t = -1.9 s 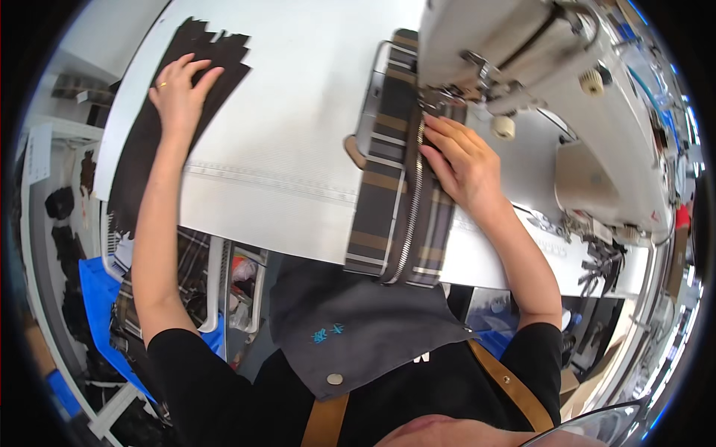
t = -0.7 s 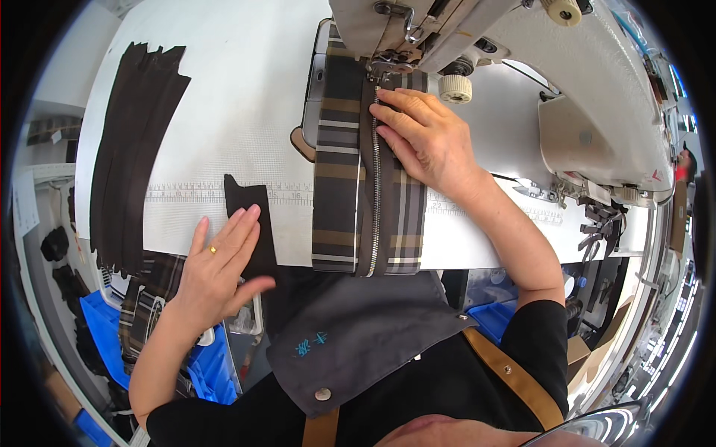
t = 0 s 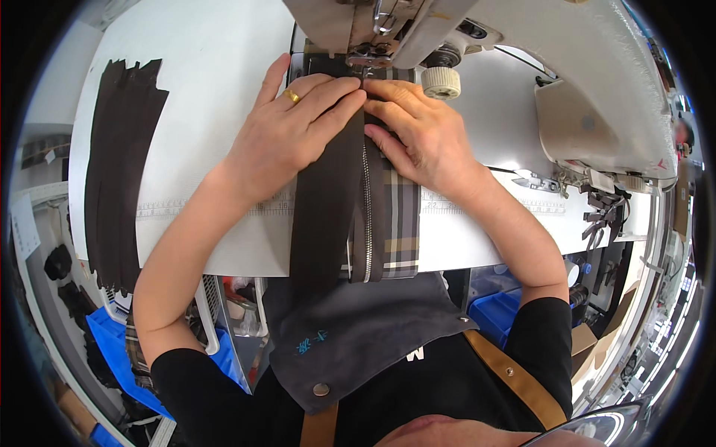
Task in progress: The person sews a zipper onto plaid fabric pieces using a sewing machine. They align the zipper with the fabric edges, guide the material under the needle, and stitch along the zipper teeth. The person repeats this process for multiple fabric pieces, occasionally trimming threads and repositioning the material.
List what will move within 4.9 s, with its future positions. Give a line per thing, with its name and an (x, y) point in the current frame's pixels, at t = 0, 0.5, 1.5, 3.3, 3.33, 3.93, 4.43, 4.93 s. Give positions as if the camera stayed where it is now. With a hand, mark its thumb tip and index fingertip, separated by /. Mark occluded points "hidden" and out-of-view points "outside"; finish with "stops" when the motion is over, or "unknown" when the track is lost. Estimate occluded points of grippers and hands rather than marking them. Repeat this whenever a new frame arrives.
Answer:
dark brown fabric strip: (327, 196) (323, 184) stops
left hand: (323, 119)/(351, 94) (324, 125)/(350, 106) (319, 122)/(350, 99) (335, 131)/(356, 94) (335, 131)/(356, 94) (323, 122)/(357, 93) (326, 123)/(358, 94) (342, 133)/(358, 95)
right hand: (373, 128)/(369, 104) (373, 129)/(369, 102) (371, 132)/(371, 105) (669, 175)/(665, 163) (669, 182)/(666, 171) (401, 113)/(388, 97) (400, 110)/(387, 95) (437, 77)/(434, 77)

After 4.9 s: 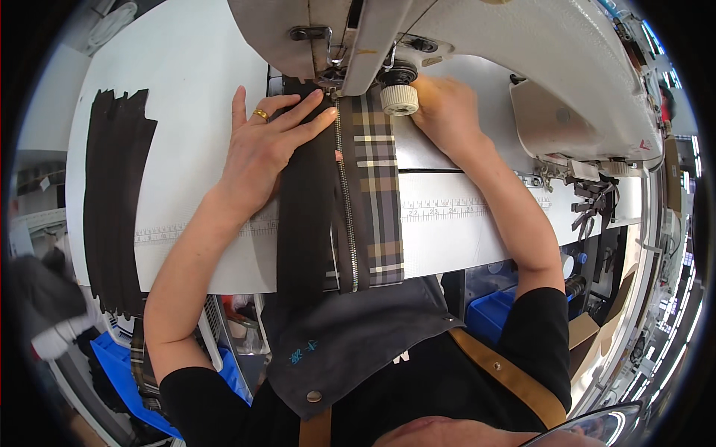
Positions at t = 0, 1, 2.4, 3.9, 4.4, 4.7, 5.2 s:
plaid fabric panel: (376, 196) (375, 189) (374, 189) (382, 204) (380, 210) (382, 221) (379, 227)
brown zipper with metal teeth: (348, 196) (348, 194) (348, 191) (358, 202) (359, 210) (353, 217) (349, 219)
dark brown fabric strip: (305, 198) (307, 198) (312, 200) (313, 212) (313, 218) (313, 224) (315, 226)
left hand: (319, 151)/(332, 113) (314, 152)/(333, 117) (290, 198)/(325, 170) (319, 275)/(327, 255) (309, 271)/(325, 256) (310, 276)/(314, 267) (310, 276)/(314, 266)
right hand: (407, 87)/(405, 87) (383, 98)/(393, 95) (396, 185)/(392, 175) (366, 289)/(342, 273) (378, 292)/(362, 282) (371, 300)/(356, 292) (360, 304)/(346, 296)

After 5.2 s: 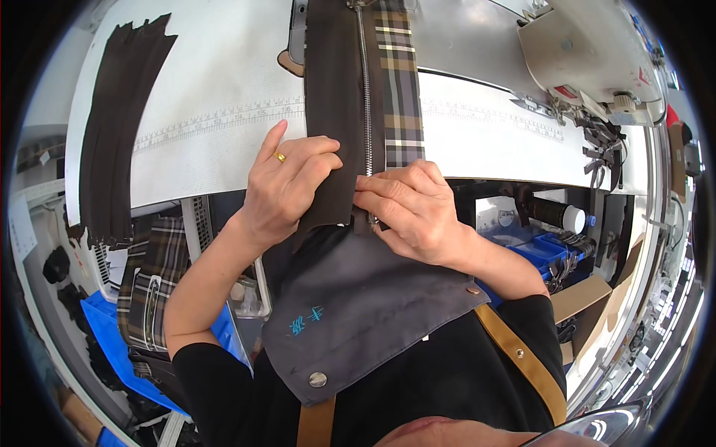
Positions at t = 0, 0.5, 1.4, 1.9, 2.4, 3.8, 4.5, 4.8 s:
plaid fabric panel: (401, 121) (404, 119) (400, 121) (396, 97) (395, 99) (396, 103) (396, 87) (394, 77)
brown zipper with metal teeth: (368, 117) (377, 116) (364, 117) (362, 98) (360, 101) (362, 102) (360, 80) (360, 69)
dark brown fabric strip: (333, 117) (333, 116) (334, 118) (333, 100) (332, 108) (333, 106) (332, 87) (332, 80)
left hand: (324, 173)/(330, 161) (330, 178)/(325, 162) (327, 181)/(349, 155) (310, 187)/(341, 163) (363, 61)/(378, 33) (345, 82)/(357, 41) (339, 64)/(349, 29) (338, 69)/(350, 27)
right hand: (377, 213)/(364, 195) (398, 211)/(383, 192) (373, 218)/(366, 199) (370, 201)/(356, 152) (371, 206)/(355, 166) (375, 210)/(357, 177) (373, 192)/(360, 142) (375, 173)/(358, 124)

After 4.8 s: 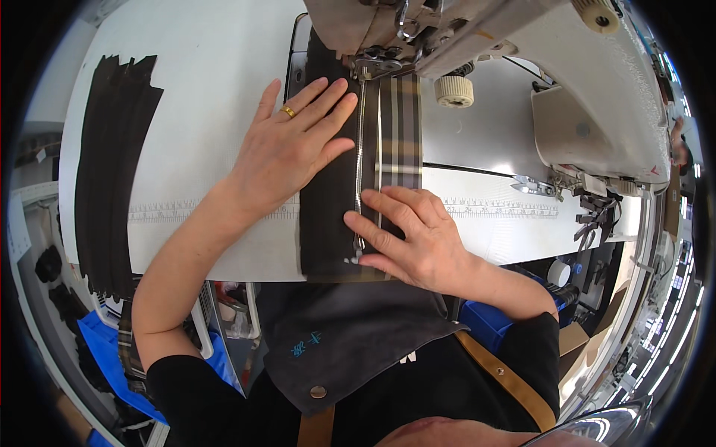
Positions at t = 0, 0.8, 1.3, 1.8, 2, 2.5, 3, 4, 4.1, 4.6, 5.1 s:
plaid fabric panel: (396, 162) (364, 210) (364, 182) (361, 179) (359, 171) (359, 159) (358, 157) (354, 160) (354, 158) (356, 157) (334, 116)
brown zipper with metal teeth: (360, 148) (362, 109) (362, 98) (363, 97) (363, 93) (365, 89) (365, 89) (361, 87) stops
dark brown fabric strip: (330, 162) (329, 90) (329, 74) (329, 72) (328, 68) (329, 60) (329, 59) (327, 55) (325, 53) (327, 52) (331, 65)
left hand: (337, 144)/(353, 97) (338, 139)/(351, 99) (335, 136)/(353, 99) (329, 127)/(352, 107) (333, 120)/(354, 100) (334, 105)/(351, 90) (334, 103)/(348, 90) (342, 96)/(344, 84) (341, 99)/(346, 83) (345, 93)/(349, 84) (336, 86)/(340, 83)
right hand: (368, 260)/(355, 218) (373, 184)/(356, 142) (382, 141)/(368, 110) (390, 147)/(359, 122) (391, 137)/(360, 114) (408, 85)/(396, 83) (384, 100)/(378, 86) (361, 103)/(367, 92) (362, 103)/(368, 95) (370, 117)/(374, 103) (326, 169)/(324, 152)

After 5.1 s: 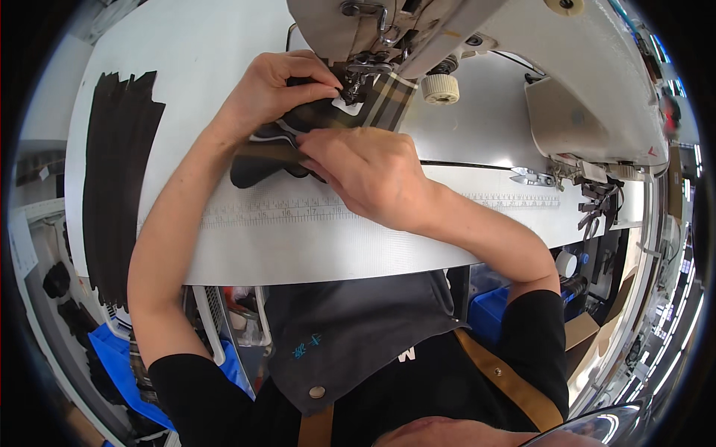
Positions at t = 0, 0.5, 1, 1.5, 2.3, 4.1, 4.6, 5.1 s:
plaid fabric panel: (330, 121) (354, 137) (351, 138) (351, 140) (349, 163) (348, 147) (346, 144) (340, 132)
left hand: (330, 92)/(335, 89) (336, 86)/(334, 82) (338, 93)/(336, 90) (332, 102)/(335, 95) (324, 104)/(337, 94) (318, 95)/(336, 88) (317, 94)/(337, 85) (286, 9)/outside
right hand: (325, 172)/(323, 156) (366, 195)/(361, 180) (362, 197)/(358, 181) (361, 198)/(356, 182) (384, 125)/(356, 105) (388, 103)/(362, 89) (390, 101)/(363, 86) (390, 133)/(382, 108)

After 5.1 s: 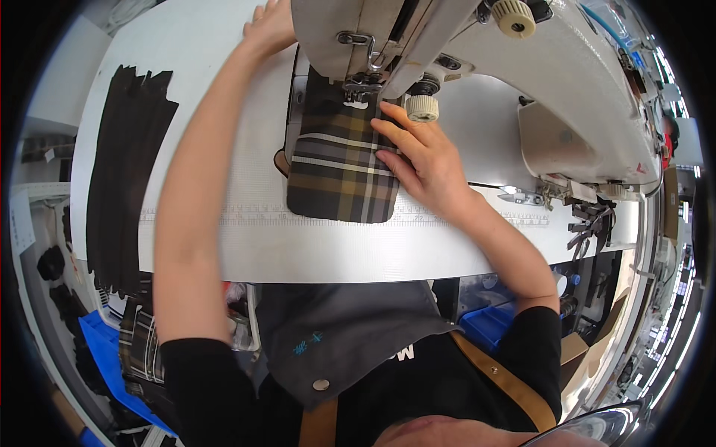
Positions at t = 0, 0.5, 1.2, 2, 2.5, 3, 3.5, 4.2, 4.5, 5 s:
plaid fabric panel: (342, 145) (292, 82) (302, 180) (320, 203) (315, 190) (325, 195) stops
brown zipper with metal teeth: hidden hidden (327, 193) (356, 214) (355, 201) (374, 203) (365, 200) stops
dark brown fabric strip: (323, 83) (260, 34) (357, 201) (382, 220) (378, 206) (395, 207) (389, 206) (388, 210) stops
left hand: (303, 25)/(310, 14) (221, 1)/outside (322, 295)/(352, 250) (329, 147)/(346, 129) (332, 110)/(339, 89) (333, 112)/(339, 90) (333, 107)/(337, 91) (342, 144)/(349, 117) (337, 106)/(330, 89) (338, 85)/(337, 79)
right hand: (388, 150)/(382, 126) (399, 138)/(398, 115) (389, 114)/(395, 88) (378, 177)/(366, 161) (375, 154)/(366, 140) (387, 142)/(373, 136) (379, 143)/(371, 132) (379, 152)/(361, 135) (372, 152)/(356, 135) (382, 152)/(354, 133)

